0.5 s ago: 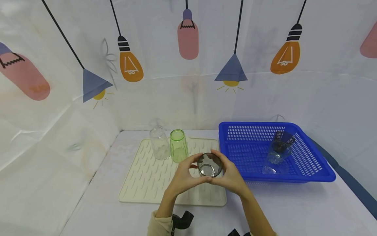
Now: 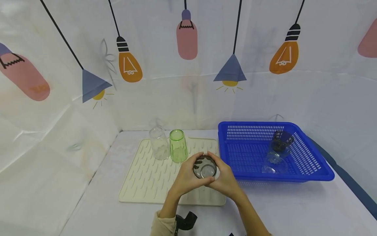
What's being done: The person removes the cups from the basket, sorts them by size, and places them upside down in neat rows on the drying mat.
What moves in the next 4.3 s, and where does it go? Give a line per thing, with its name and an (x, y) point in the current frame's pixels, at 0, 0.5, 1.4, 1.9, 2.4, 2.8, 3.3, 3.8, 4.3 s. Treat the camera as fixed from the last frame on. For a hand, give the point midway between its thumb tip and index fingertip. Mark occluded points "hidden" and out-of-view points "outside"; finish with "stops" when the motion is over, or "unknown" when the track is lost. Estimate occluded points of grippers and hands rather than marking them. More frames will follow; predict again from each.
short smoky gray glass: (205, 168) (204, 168) (204, 162) (205, 162) (206, 162) (208, 166) (206, 176) (207, 177) (209, 177)
left hand: (210, 167) (211, 168) (198, 159) (197, 159) (198, 158) (189, 165) (151, 182) (129, 189) (124, 189)
right hand: (206, 168) (206, 169) (215, 168) (211, 168) (210, 166) (214, 164) (208, 174) stops

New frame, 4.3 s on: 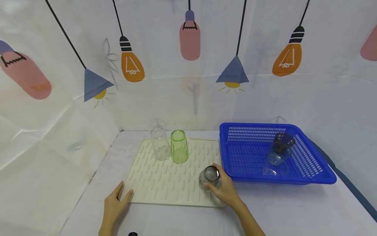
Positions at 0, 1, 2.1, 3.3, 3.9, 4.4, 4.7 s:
right hand: (210, 176) (213, 174) (238, 182) (295, 152) (287, 154) (285, 155) (285, 152)

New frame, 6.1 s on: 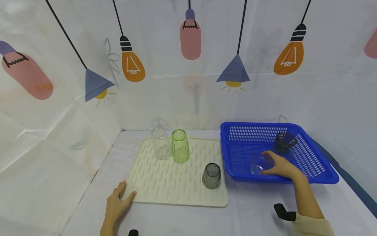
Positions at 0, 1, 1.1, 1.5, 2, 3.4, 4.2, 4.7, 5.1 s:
short clear glass: (262, 165) (263, 155) (262, 155) (258, 157) (252, 160) (228, 168) (219, 171) (217, 170) (215, 169)
left hand: (128, 190) (129, 186) (131, 184) (139, 181) (152, 177) (190, 173) (204, 170) (210, 171) (212, 170)
right hand: (263, 167) (267, 155) (265, 155) (260, 157) (253, 160) (227, 170) (219, 173) (217, 172) (215, 172)

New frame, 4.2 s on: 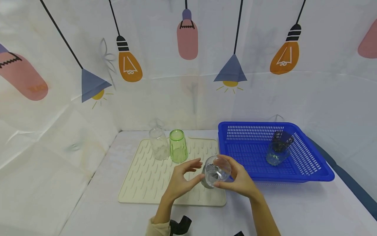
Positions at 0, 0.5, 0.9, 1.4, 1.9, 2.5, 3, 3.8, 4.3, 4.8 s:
short clear glass: (217, 170) (216, 170) (213, 169) (210, 170) (209, 170) (211, 168) (212, 170) (211, 169) stops
left hand: (203, 170) (208, 170) (211, 170) (214, 169) (213, 169) (204, 165) (204, 166) (202, 166) (185, 178) (150, 188)
right hand: (217, 172) (216, 171) (213, 171) (211, 172) (209, 173) (216, 172) stops

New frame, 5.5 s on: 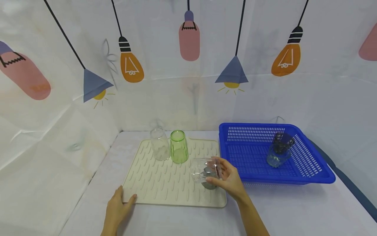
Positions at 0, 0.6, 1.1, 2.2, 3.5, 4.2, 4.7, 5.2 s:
short clear glass: (206, 170) (203, 169) (200, 169) (194, 172) (191, 175) stops
right hand: (210, 171) (207, 168) (201, 169) (193, 172) (191, 173) (200, 166) (216, 159) (233, 156)

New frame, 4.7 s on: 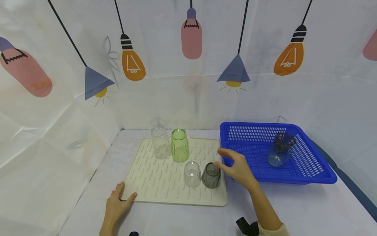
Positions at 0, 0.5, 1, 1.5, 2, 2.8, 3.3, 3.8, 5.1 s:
pale blue glass: (279, 155) (279, 155) (279, 155) (279, 155) (279, 155) (279, 155) (276, 157) (273, 153) (265, 152)
right hand: (218, 158) (234, 155) (252, 153) (264, 150) (275, 145) (282, 148) (280, 155) (276, 152) (269, 151)

